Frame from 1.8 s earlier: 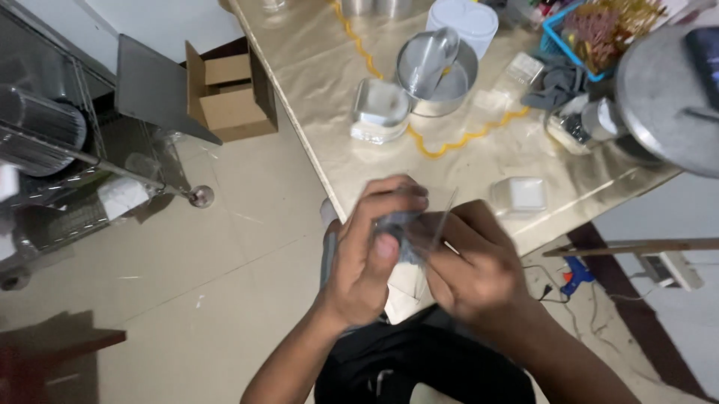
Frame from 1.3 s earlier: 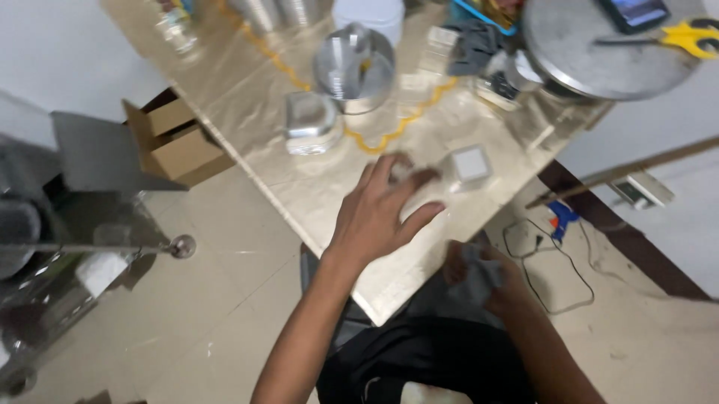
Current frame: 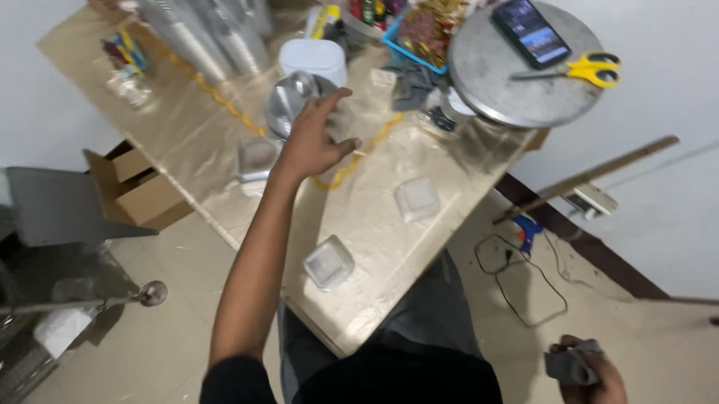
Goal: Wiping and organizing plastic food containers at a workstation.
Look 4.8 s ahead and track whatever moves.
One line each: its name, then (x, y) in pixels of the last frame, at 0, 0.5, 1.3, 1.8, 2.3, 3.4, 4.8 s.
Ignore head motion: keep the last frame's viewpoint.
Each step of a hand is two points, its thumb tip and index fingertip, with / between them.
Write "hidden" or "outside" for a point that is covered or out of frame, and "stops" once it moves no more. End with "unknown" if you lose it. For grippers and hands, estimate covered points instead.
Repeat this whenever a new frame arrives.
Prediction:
gray wiping cloth: (573, 364) (481, 250) (408, 308) (453, 315) (464, 296) (542, 334) (272, 268)
clear square plastic container: (335, 121) (232, 234) (412, 308) (481, 314) hidden hidden hidden
left hand: (351, 146)/(352, 94) (140, 215)/(203, 184) (424, 305)/(427, 286) (501, 320)/(498, 297) unknown
right hand: (591, 351)/(574, 342) (485, 259)/(491, 240) (428, 379)/(409, 331) (467, 361)/(464, 351) (469, 322)/(477, 325) (544, 336)/(550, 340) (279, 327)/(259, 314)

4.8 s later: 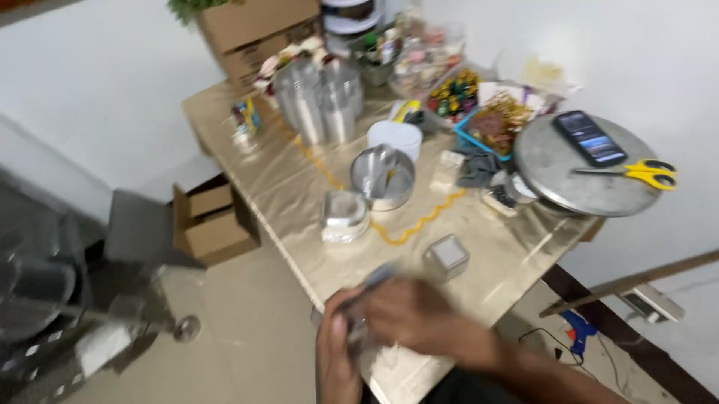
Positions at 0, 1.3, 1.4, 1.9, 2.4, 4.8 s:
gray wiping cloth: (371, 286) (524, 287) (491, 257) (480, 279) (480, 279) (531, 346)
clear square plastic container: (446, 172) (446, 172) (446, 172) (470, 155) (520, 179) hidden
left hand: (332, 313)/(355, 293) (439, 238)/(433, 218) (401, 242)/(396, 241) (385, 256)/(376, 258) (385, 253)/(377, 254) (518, 353)/(529, 320)
right hand: (378, 336)/(365, 319) (524, 306)/(535, 277) (513, 275)/(520, 243) (464, 163)/(467, 128) (524, 185)/(524, 152) outside/(538, 398)

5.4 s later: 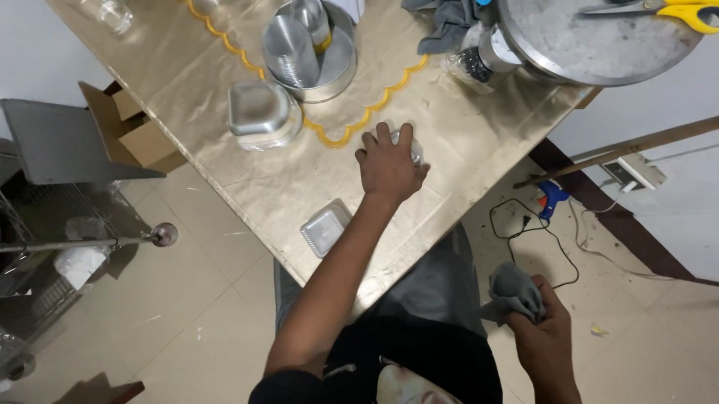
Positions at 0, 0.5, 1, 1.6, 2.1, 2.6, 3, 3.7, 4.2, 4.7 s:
gray wiping cloth: (513, 293) (519, 278) (359, 164) stops
tall stack of clear square containers: (402, 146) (369, 152) (254, 251) (212, 360) outside (233, 382) (257, 342) (277, 325) (279, 226) (362, 132)
left hand: (427, 166)/(408, 127) (402, 194)/(370, 124) (294, 306)/(213, 209) outside/(51, 324) outside outside/(130, 390) (223, 399)/(150, 324) (270, 402)/(177, 307) (306, 292)/(246, 220) (281, 177)/(276, 168)
right hand: (508, 313)/(513, 296) (514, 299)/(521, 273) (357, 280)/(349, 164) outside/(221, 284) outside/(213, 354) outside/(259, 315) (275, 352)/(278, 215) (314, 300)/(327, 220) (322, 297)/(333, 163) (353, 162)/(376, 95)

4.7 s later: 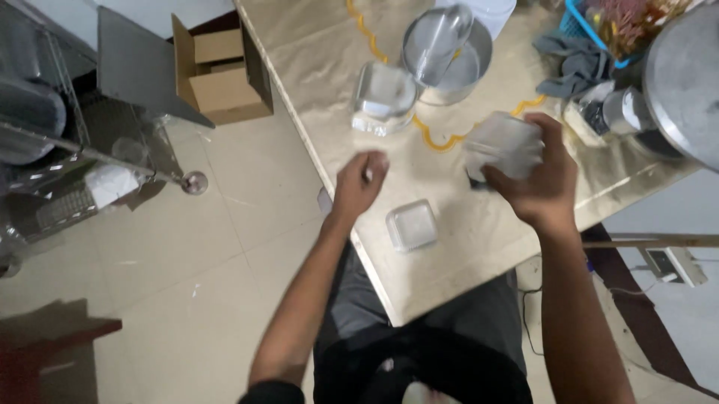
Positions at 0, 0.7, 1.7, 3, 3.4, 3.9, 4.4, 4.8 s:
gray wiping cloth: (481, 183) (481, 183) (481, 183) (481, 183) (481, 183) (481, 183) (509, 183) (449, 255)
tall stack of clear square containers: (502, 147) (493, 123) stops
short stack of clear square containers: (411, 226) (411, 226) (411, 226) (453, 257) (512, 211) (428, 228) (441, 232) (441, 232)
clear square plastic container: hidden hidden hidden hidden (357, 256) (335, 252) (359, 278) (430, 249)
left hand: (387, 167)/(382, 157) (387, 180)/(381, 171) (345, 188)/(353, 205) (444, 282)/(409, 200) (279, 257)/(358, 188) (267, 237)/(351, 203) (340, 252)/(381, 251) (402, 238)/(427, 210)
right hand: (483, 173)/(530, 117) (480, 151)/(531, 108) (507, 246)/(509, 259) (456, 327)/(480, 198) (512, 246)/(544, 177) (416, 251)/(447, 203) (491, 194)/(531, 158) (473, 266)/(464, 257)

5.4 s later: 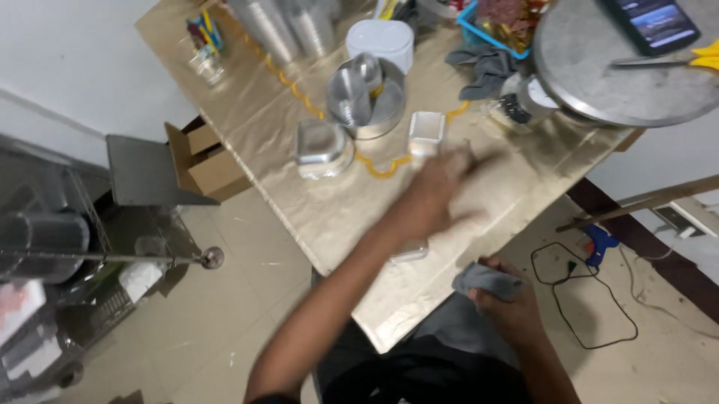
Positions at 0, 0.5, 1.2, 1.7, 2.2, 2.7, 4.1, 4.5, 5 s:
gray wiping cloth: (488, 282) (563, 336) (485, 276) (407, 311) (406, 266) (484, 259) (583, 368) (627, 367) (455, 290)
short stack of clear square containers: (410, 249) (410, 249) (394, 245) (361, 279) (395, 240) (407, 255) (407, 255) (407, 255) (406, 300)
clear square plastic container: hidden hidden hidden hidden (242, 301) (262, 299) (427, 134) hidden hidden
left hand: (482, 218)/(492, 153) (424, 167)/(445, 123) (405, 267)/(381, 220) (341, 313)/(311, 251) (177, 296)/(230, 244) (196, 289)/(248, 266) (425, 156)/(434, 112) (414, 286)/(425, 204) (381, 336)/(369, 276)
right hand: (476, 291)/(481, 268) (544, 339)/(549, 338) (455, 281)/(457, 269) (377, 327)/(377, 316) (401, 252)/(399, 253) (469, 261)/(478, 266) (564, 367)/(575, 365) (608, 358)/(608, 362) (438, 306)/(430, 297)

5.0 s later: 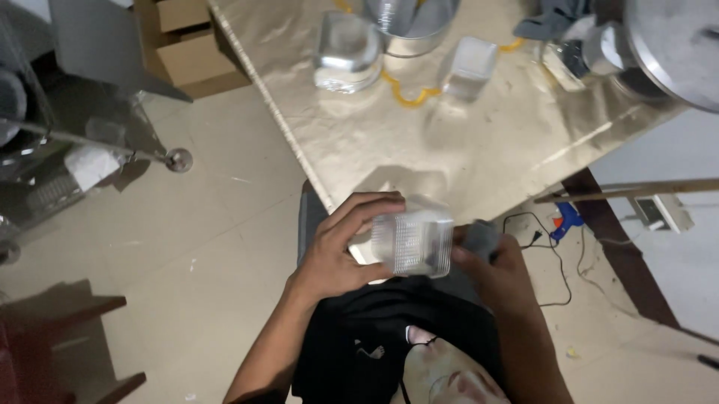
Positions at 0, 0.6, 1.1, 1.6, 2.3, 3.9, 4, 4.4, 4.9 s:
gray wiping cloth: (481, 239) (424, 234) (428, 240) (476, 212) (460, 255) hidden hidden (478, 234) (400, 235)
short stack of clear square containers: (412, 240) (374, 225) (385, 226) (447, 185) hidden (400, 203) (392, 204) (408, 210) (353, 223)
clear square plastic container: hidden hidden hidden (301, 174) (445, 204) hidden hidden hidden hidden
left hand: (396, 273)/(400, 206) (344, 264)/(339, 198) (357, 266)/(367, 198) (293, 221)/(285, 144) (418, 200)/(452, 196) (404, 235)/(444, 179) (403, 229)/(422, 177) (407, 251)/(389, 162) (332, 268)/(304, 194)
right hand: (456, 252)/(446, 241) (404, 243)/(398, 240) (414, 245)/(408, 248) (472, 200)/(466, 200) (465, 266)/(465, 238) unknown

